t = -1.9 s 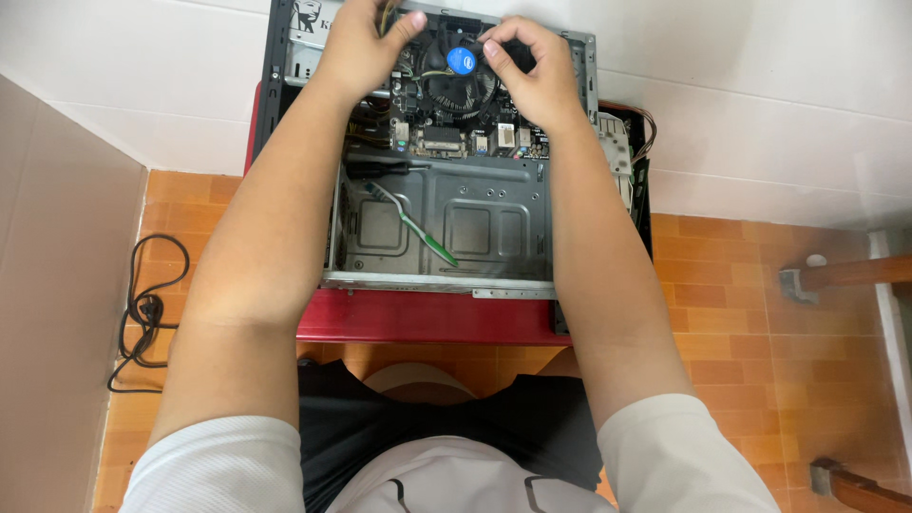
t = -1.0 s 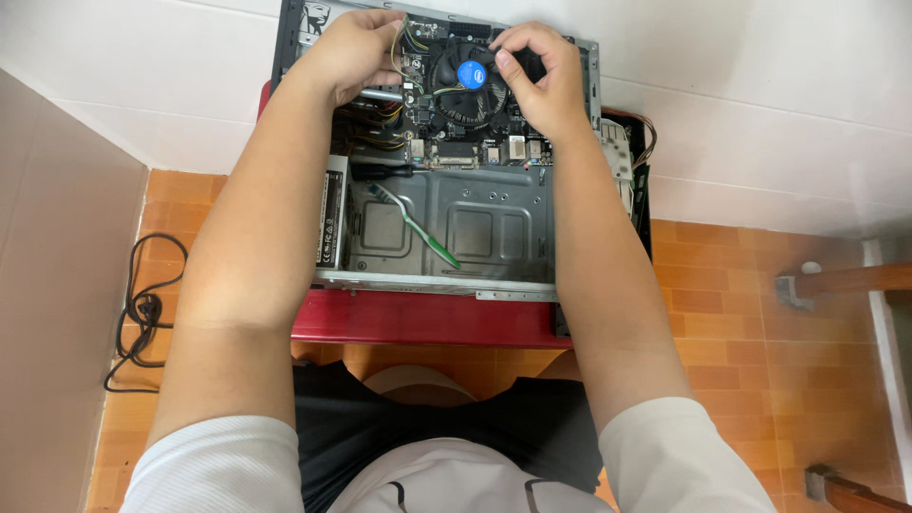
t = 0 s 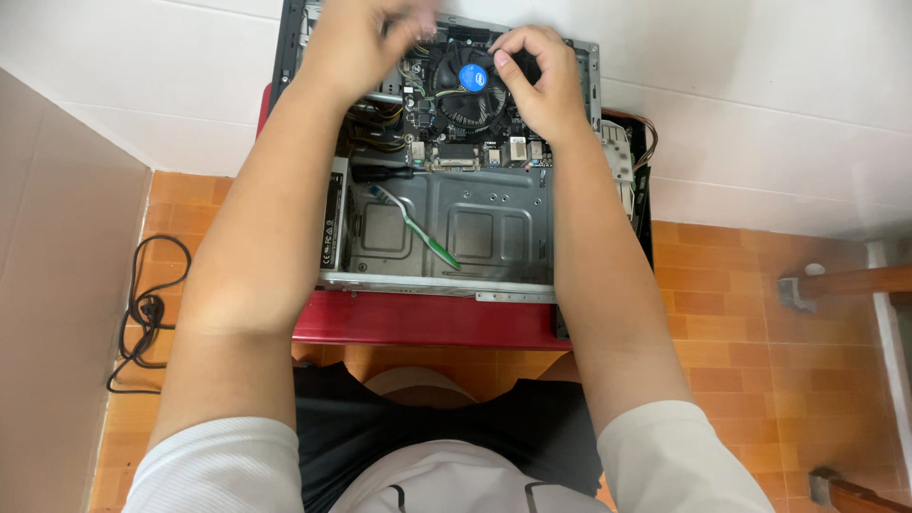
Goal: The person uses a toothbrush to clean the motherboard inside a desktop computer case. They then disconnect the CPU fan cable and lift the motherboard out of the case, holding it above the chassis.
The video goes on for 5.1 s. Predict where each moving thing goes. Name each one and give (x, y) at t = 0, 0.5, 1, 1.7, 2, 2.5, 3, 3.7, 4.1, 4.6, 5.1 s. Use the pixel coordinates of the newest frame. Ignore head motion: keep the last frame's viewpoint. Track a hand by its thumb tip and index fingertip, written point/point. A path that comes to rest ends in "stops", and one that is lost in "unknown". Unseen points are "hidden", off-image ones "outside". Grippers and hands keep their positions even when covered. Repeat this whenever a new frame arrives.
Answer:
left hand: (442, 45)/(436, 49) (425, 55)/(435, 56) (432, 62)/(440, 51) (432, 61)/(442, 56) (433, 58)/(444, 54) (424, 30)/(437, 25) (408, 4)/outside (415, 13)/(439, 1) (417, 14)/(441, 7) (422, 19)/(443, 17) (427, 23)/(444, 19)

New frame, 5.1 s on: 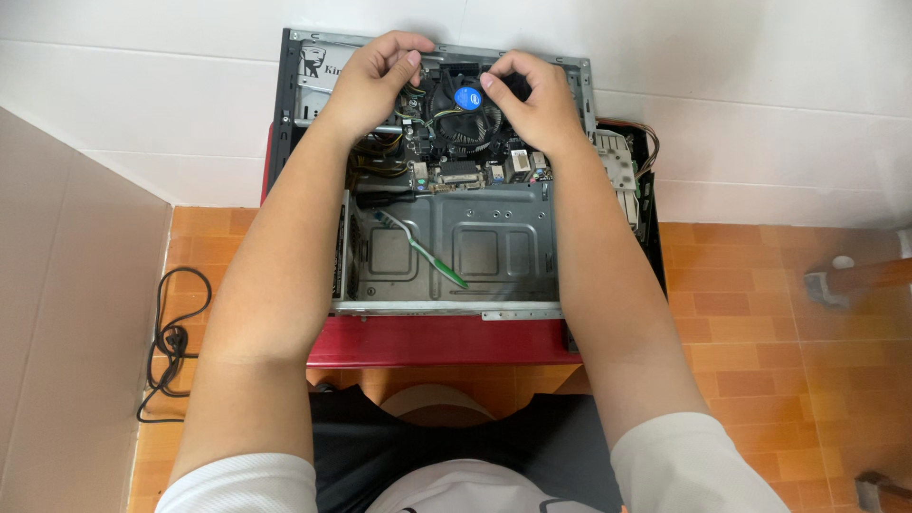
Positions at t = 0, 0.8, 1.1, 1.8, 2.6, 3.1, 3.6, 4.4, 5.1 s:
left hand: (416, 56)/(432, 50) (427, 68)/(435, 55) (429, 68)/(438, 56) (429, 69)/(438, 56) (430, 72)/(439, 57) (431, 79)/(439, 62) (429, 79)/(440, 64) (428, 93)/(442, 74) (420, 92)/(434, 80)
right hand: (485, 76)/(488, 86) (484, 76)/(489, 85) (484, 76)/(489, 87) (485, 76)/(489, 83) (485, 75)/(489, 83) (484, 76)/(488, 85) (483, 75)/(487, 84) (558, 37)/(531, 59) (459, 219)/(466, 208)

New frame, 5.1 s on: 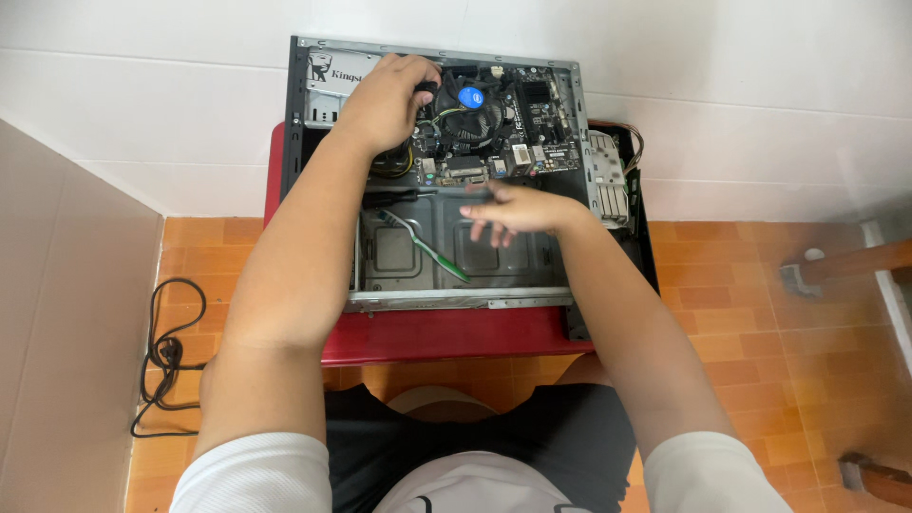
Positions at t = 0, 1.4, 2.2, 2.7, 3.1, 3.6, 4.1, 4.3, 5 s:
black motherboard with CPU fan: (492, 120) (553, 67) (565, 75) (562, 67) (564, 83) (553, 92) stops
left hand: (421, 94)/(434, 83) (438, 107)/(465, 82) (476, 97)/(474, 87) (467, 81)/(465, 69) (474, 92)/(470, 81) (473, 119)/(469, 98) (455, 125)/(456, 108) (458, 124)/(460, 108) (466, 125)/(463, 107)
right hand: (463, 213)/(466, 205) (543, 131)/(525, 62) (613, 113)/(546, 65) (621, 94)/(547, 45) (565, 113)/(542, 92) (562, 116)/(548, 94) (556, 114)/(554, 94) (558, 114)/(555, 96) (561, 115)/(566, 97)

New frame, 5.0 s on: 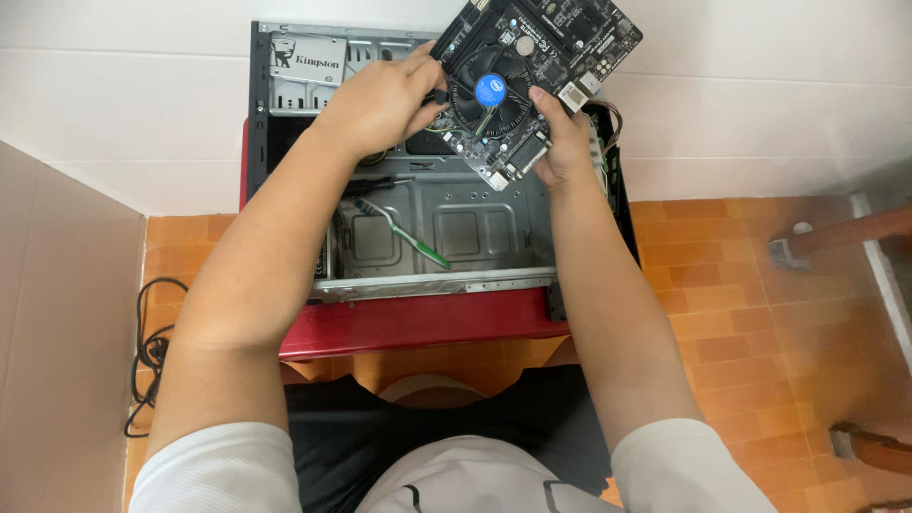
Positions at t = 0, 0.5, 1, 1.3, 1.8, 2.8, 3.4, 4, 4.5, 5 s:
black motherboard with CPU fan: (523, 73) (524, 74) (534, 68) (540, 68) (544, 77) (542, 69) (532, 70) (526, 71) stops
left hand: (438, 106)/(434, 87) (442, 104)/(439, 87) (429, 68)/(437, 63) (425, 60)/(432, 55) (469, 94)/(479, 81) (457, 67)/(472, 66) (443, 62)/(454, 75) (435, 65)/(445, 81) (447, 58)/(447, 68) (446, 57)/(448, 67)
right hand: (534, 93)/(540, 74) (536, 91)/(541, 73) (553, 81)/(540, 67) (567, 77)/(544, 62) (604, 77)/(573, 49) (572, 79)/(551, 62) (552, 80)/(533, 70) (542, 82)/(541, 67) stops

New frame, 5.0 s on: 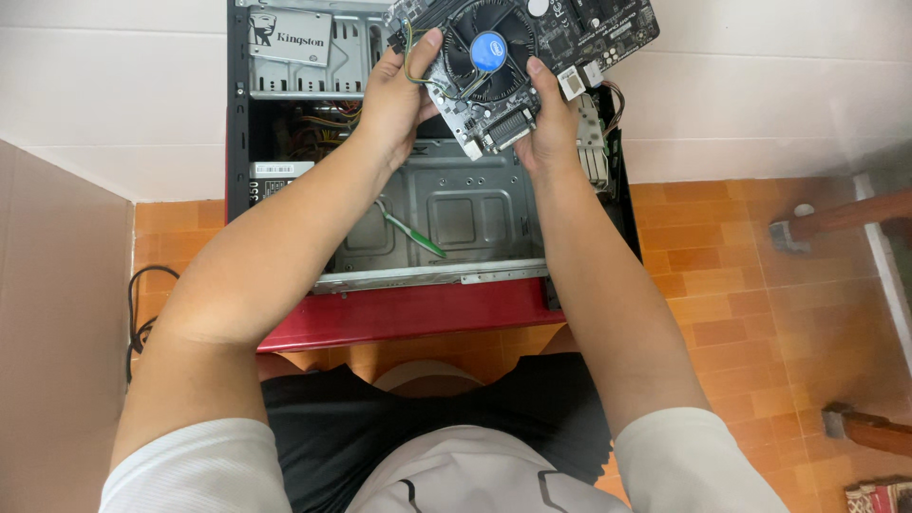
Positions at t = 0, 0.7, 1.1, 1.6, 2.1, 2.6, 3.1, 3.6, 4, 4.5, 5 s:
black motherboard with CPU fan: (520, 50) (528, 49) (527, 54) (526, 55) (521, 54) (523, 53) (506, 54) (488, 66) (477, 71) stops
left hand: (436, 34)/(439, 46) (450, 45)/(418, 6) (449, 56)/(440, 36) (450, 57)/(439, 37) (422, 50)/(433, 42) (436, 46)/(432, 39) (400, 86)/(411, 26) (387, 45)/outside (417, 67)/(423, 22) (409, 90)/(415, 58) (411, 90)/(414, 46)
right hand: (532, 63)/(539, 48) (551, 54)/(532, 45) (544, 56)/(528, 45) (543, 56)/(535, 40) (533, 61)/(544, 46) (535, 59)/(547, 47) (533, 56)/(537, 39) (501, 80)/(514, 56) (479, 101)/(491, 67) (468, 116)/(487, 72) (470, 115)/(486, 78)

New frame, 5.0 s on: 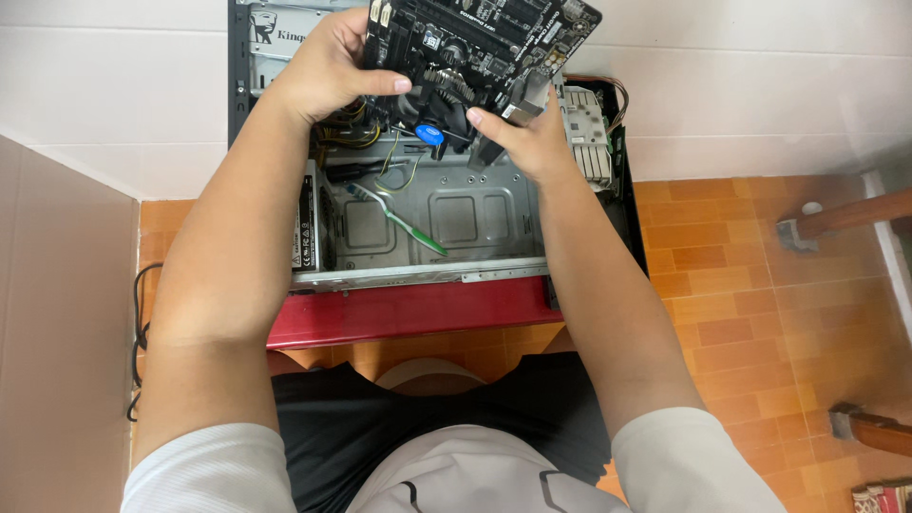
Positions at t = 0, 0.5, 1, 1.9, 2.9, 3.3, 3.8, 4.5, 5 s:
black motherboard with CPU fan: (473, 68) (475, 66) (478, 65) (477, 58) (489, 57) (475, 62) stops
left hand: (410, 88)/(413, 44) (415, 92)/(419, 37) (422, 89)/(422, 34) (426, 78)/outside (430, 46)/(407, 30) (428, 72)/(422, 28) (434, 72)/(424, 23) (421, 81)/(417, 15) (427, 77)/(421, 15)
right hand: (470, 113)/(487, 76) (478, 111)/(526, 65) (481, 110)/(523, 62) (482, 98)/(508, 54) (494, 81)/(518, 46) (484, 93)/(510, 52) (487, 95)/(510, 49) (481, 111)/(505, 57) (483, 100)/(510, 48)

